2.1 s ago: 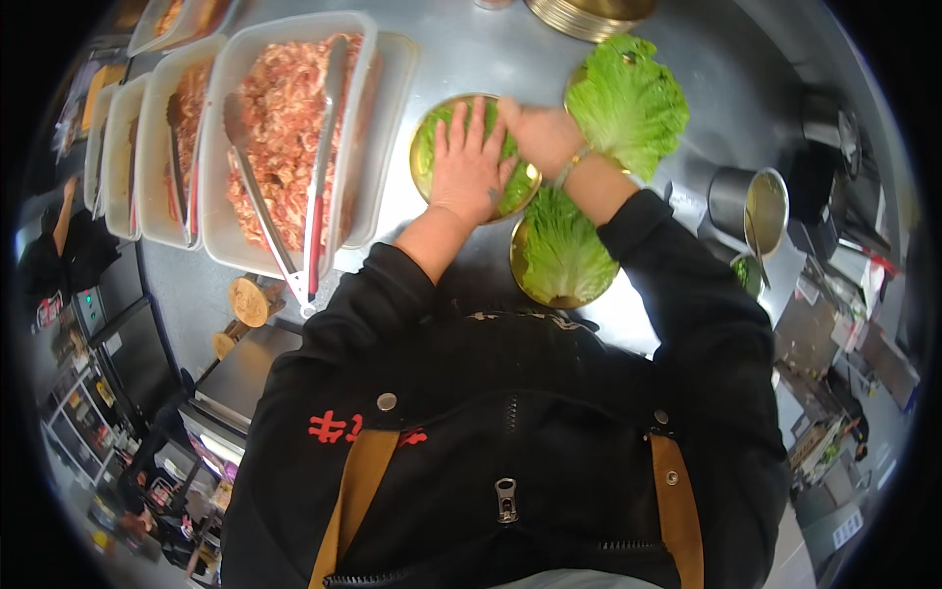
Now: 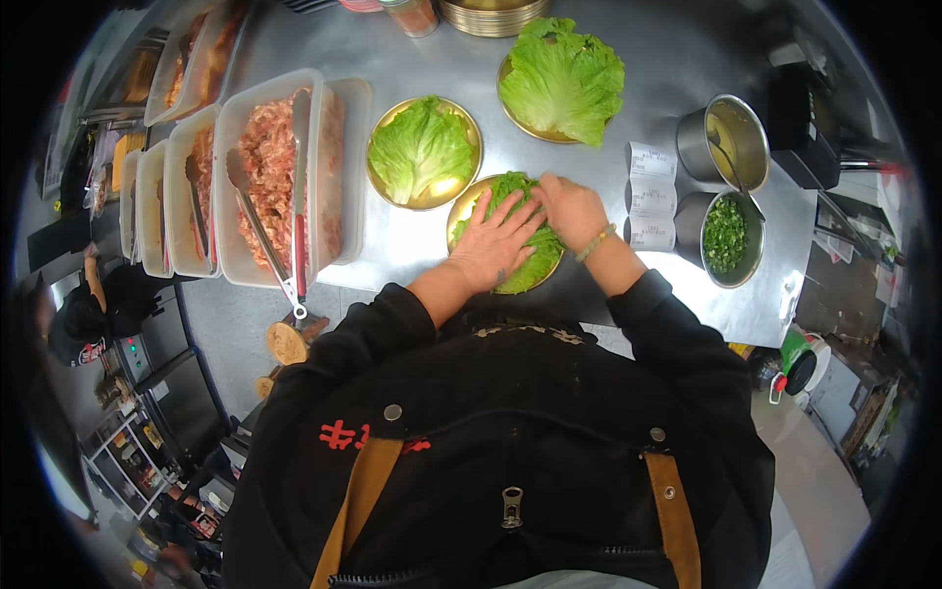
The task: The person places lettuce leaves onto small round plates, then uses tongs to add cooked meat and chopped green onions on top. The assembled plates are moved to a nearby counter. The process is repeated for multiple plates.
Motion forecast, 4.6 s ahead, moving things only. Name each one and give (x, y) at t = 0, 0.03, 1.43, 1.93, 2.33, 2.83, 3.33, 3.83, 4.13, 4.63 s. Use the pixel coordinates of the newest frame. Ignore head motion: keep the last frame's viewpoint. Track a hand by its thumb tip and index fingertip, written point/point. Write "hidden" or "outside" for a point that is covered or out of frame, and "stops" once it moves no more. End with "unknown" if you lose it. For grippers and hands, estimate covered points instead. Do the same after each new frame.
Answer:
round gold plate: (553, 88) (553, 88) (554, 87) (541, 127) (538, 131) (538, 131) (538, 131) (538, 131) (538, 131) (532, 120)
green lettuce leaf: (509, 230) (510, 230) (477, 238) (489, 242) stops
green lettuce leaf: (562, 81) (562, 81) (560, 79) (554, 130) (544, 132) (542, 139) (544, 143) (542, 140) (540, 133) (537, 123)
handful of torn lettuce scraps: hidden hidden hidden hidden hidden hidden (564, 87) (613, 107) (618, 115) (627, 129)
left hand: (530, 249)/(542, 211) (530, 248)/(543, 210) (499, 256)/(510, 218) (559, 137)/(536, 94) (560, 143)/(555, 102) unknown
right hand: (534, 189)/(549, 187) (535, 186)/(549, 186) (603, 89)/(615, 93) (576, 139)/(598, 140) (598, 116)/(610, 114) (576, 102)/(589, 93) (563, 90)/(566, 83) (602, 106)/(598, 94) (597, 128)/(586, 116) (618, 117)/(615, 113)

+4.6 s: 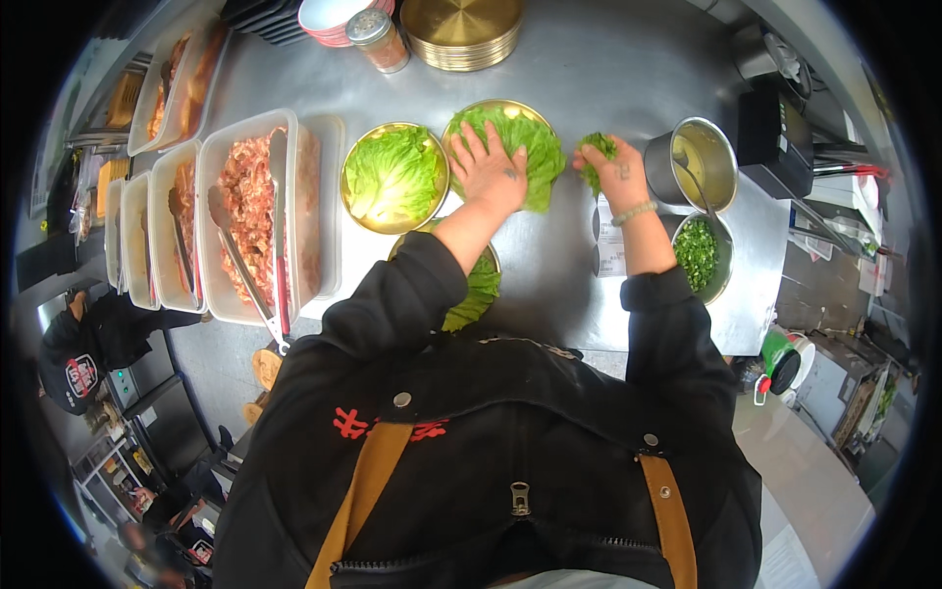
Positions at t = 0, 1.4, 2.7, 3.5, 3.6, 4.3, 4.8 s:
green lettuce leaf: (461, 283) (461, 283) (461, 283) (461, 283) (461, 283) (461, 283) (467, 254)
green lettuce leaf: (506, 155) (513, 148) (491, 130) (506, 145) stops
handful of torn lettuce scraps: (595, 156) (599, 139) (776, 379) (738, 297) (755, 234) hidden hidden
left hand: (522, 152)/(488, 122) (548, 165)/(557, 133) (529, 147)/(526, 108) (513, 267)/(495, 238) (523, 278)/(507, 250) (401, 319)/(378, 311) (429, 278)/(411, 254)
right hand: (586, 145)/(583, 140) (592, 127)/(590, 129) (793, 364)/(784, 357) (744, 292)/(740, 291) (767, 248)/(759, 243) (847, 275)/(850, 255) (538, 257)/(538, 230)

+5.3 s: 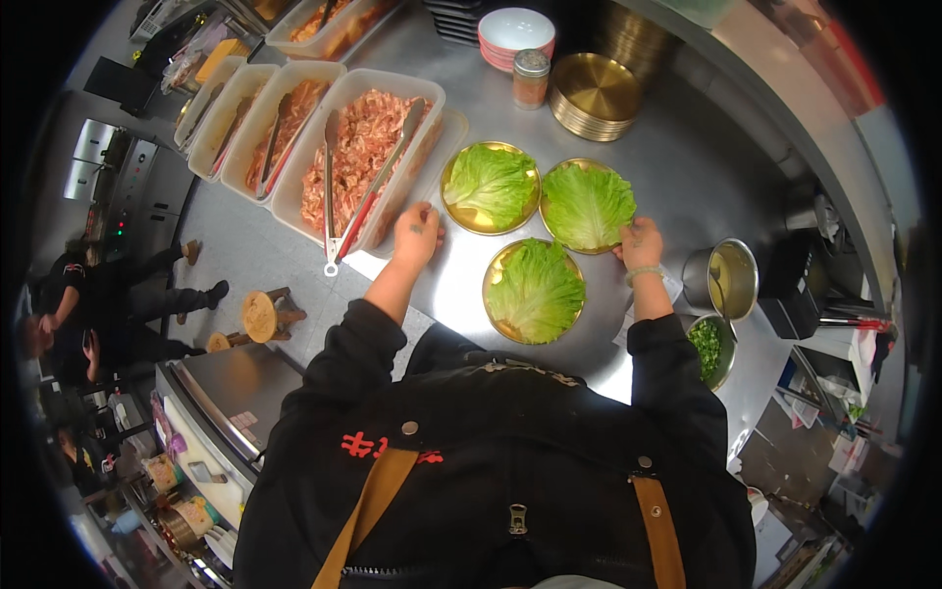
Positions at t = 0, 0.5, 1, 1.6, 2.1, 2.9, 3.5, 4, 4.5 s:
round gold plate: (490, 187) (490, 187) (490, 187) (490, 187) (490, 187) (490, 187) (501, 198) (535, 241) (521, 299)
round gold plate: (534, 292) (534, 292) (534, 292) (534, 292) (546, 264) (512, 230) (338, 168) (408, 154) (504, 212)
round gold plate: (584, 206) (606, 195) stops
green lettuce leaf: (490, 183) (490, 183) (501, 184) (491, 184) (491, 184) (491, 184) (491, 184) (521, 226) (538, 340)
green lettuce leaf: (536, 290) (536, 290) (552, 272) (559, 267) (555, 256) (512, 229) (350, 177) (423, 159) (497, 189)
green lettuce leaf: (587, 205) (608, 195) stops
left hand: (436, 213)/(434, 210) (475, 220)/(474, 230) (504, 220)/(501, 182) (488, 256)/(480, 269) (508, 257)/(520, 249) (493, 250)/(509, 240) (335, 210)/(338, 187) (400, 191)/(419, 171) (480, 223)/(515, 229)
right hand: (623, 225)/(632, 221) (620, 241)/(626, 248) (585, 263)/(603, 235) (595, 276)/(613, 259) (564, 298)/(585, 261) (512, 285)/(503, 244) (532, 207)/(555, 197) (552, 274)/(552, 270) (509, 370)/(500, 358)

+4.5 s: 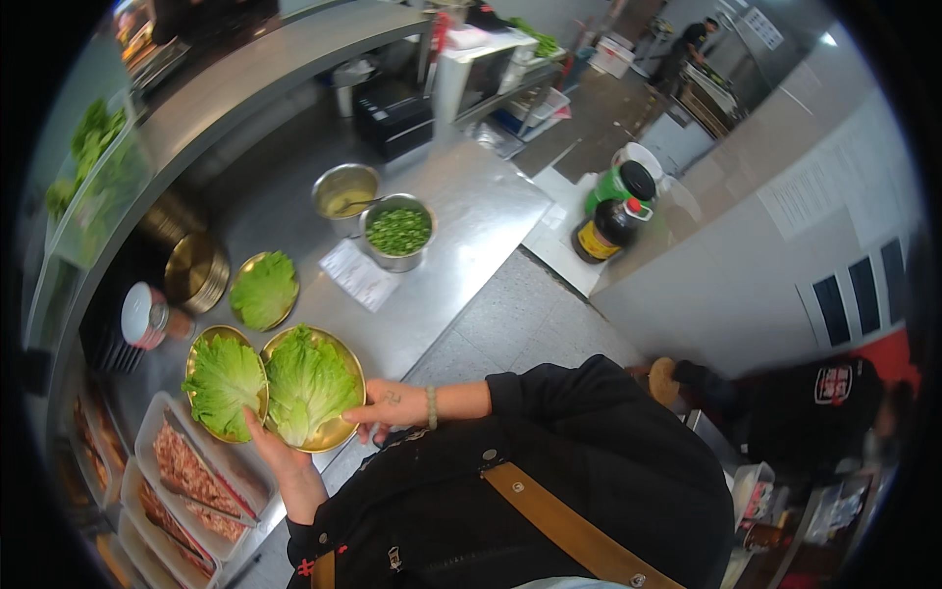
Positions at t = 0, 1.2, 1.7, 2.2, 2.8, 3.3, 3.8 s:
round gold plate: (312, 389) (457, 375) (480, 376) (473, 388) (490, 407) (570, 407) (622, 411)
round gold plate: (227, 384) (415, 298) (476, 277) (480, 298) (532, 327) (635, 341) (685, 351)
green lettuce leaf: (311, 386) (465, 376) (495, 375) (491, 395) (511, 418) (603, 422) (656, 418)
green lettuce leaf: (225, 383) (404, 293) (462, 275) (463, 286) (524, 314) (624, 330) (674, 344)
left hand: (247, 404)/(261, 377) (397, 325)/(408, 313) (445, 311)/(450, 303) (435, 314)/(451, 308) (486, 330)/(501, 331) (585, 339)/(590, 334) (639, 347)/(640, 349)
right hand: (349, 414)/(348, 418) (426, 278)/(417, 256) (467, 329)/(451, 284) (455, 359)/(449, 304) (498, 363)/(501, 341) (591, 366)/(599, 337) (648, 372)/(657, 350)

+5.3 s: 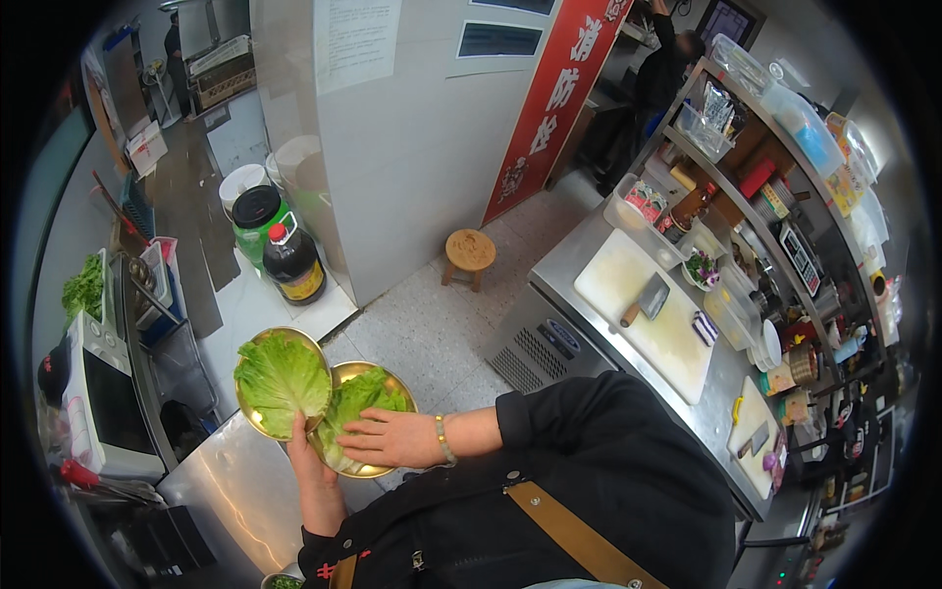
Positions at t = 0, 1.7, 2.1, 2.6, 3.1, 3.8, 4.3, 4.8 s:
round gold plate: (362, 420) (415, 397) (438, 389) (450, 384) (453, 417) outside outside outside
round gold plate: (284, 384) (337, 367) (362, 357) (380, 355) (361, 437) outside outside outside
green lettuce leaf: (362, 415) (420, 390) (443, 381) (464, 374) (458, 415) outside outside outside
green lettuce leaf: (283, 381) (336, 364) (361, 354) (379, 352) (358, 434) outside outside outside
left hand: (294, 414)/(308, 402) (350, 393)/(362, 382) (377, 383)/(388, 372) (395, 381)/(404, 371) (395, 457)/(384, 442) outside outside outside
right hand: (383, 458)/(347, 450) (447, 431)/(427, 421) (472, 424)/(450, 412) (491, 414)/(473, 401) (504, 442)/(477, 445) outside outside outside

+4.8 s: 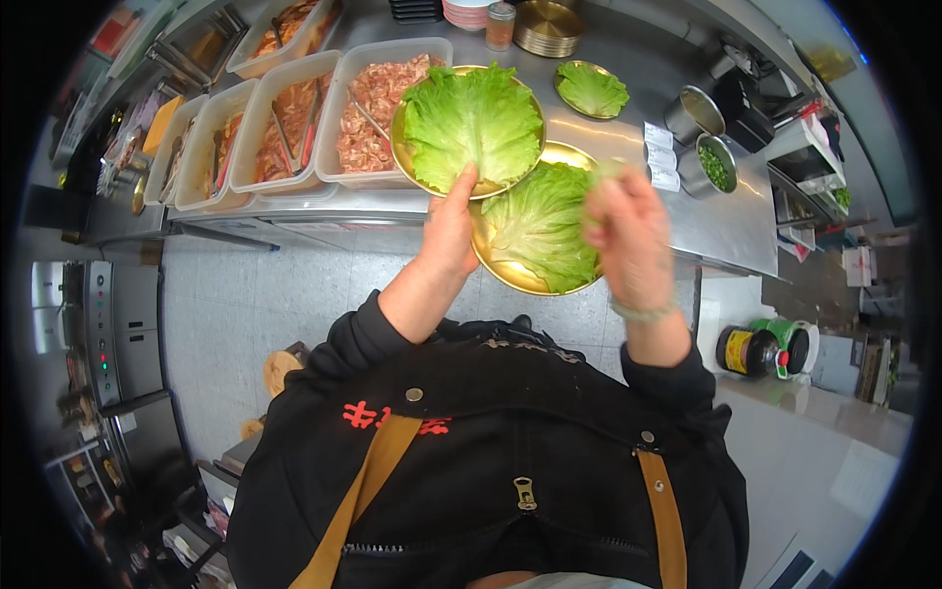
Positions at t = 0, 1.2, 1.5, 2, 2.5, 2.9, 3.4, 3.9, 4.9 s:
round gold plate: (539, 218) (364, 306) (347, 298) (229, 248) (277, 178) (378, 141) (570, 97) (590, 76) (576, 160)
round gold plate: (468, 133) (304, 228) (293, 228) (170, 221) (235, 117) (335, 63) (565, 24) (560, 0) (467, 174)
green lettuce leaf: (542, 222) (368, 323) (351, 312) (231, 250) (278, 179) (382, 143) (571, 100) (590, 75) (580, 159)
green lettuce leaf: (471, 127) (300, 221) (278, 224) (169, 218) (235, 112) (336, 57) (567, 19) outside (463, 168)
left hand: (472, 166)/(484, 157) (299, 266)/(310, 246) (283, 259)/(297, 248) (180, 243)/(199, 232) (229, 148)/(252, 140) (330, 98)/(358, 96) (555, 49)/(558, 61) (555, 20)/(561, 32) (512, 185)/(496, 178)
right hand: (610, 188)/(600, 185) (315, 321)/(295, 247) (276, 298)/(263, 229) (452, 162)/(463, 140) (473, 259)/(497, 239) (572, 305)/(598, 291) (667, 283)/(682, 274) (732, 259)/(737, 245) (699, 72)/(699, 77)

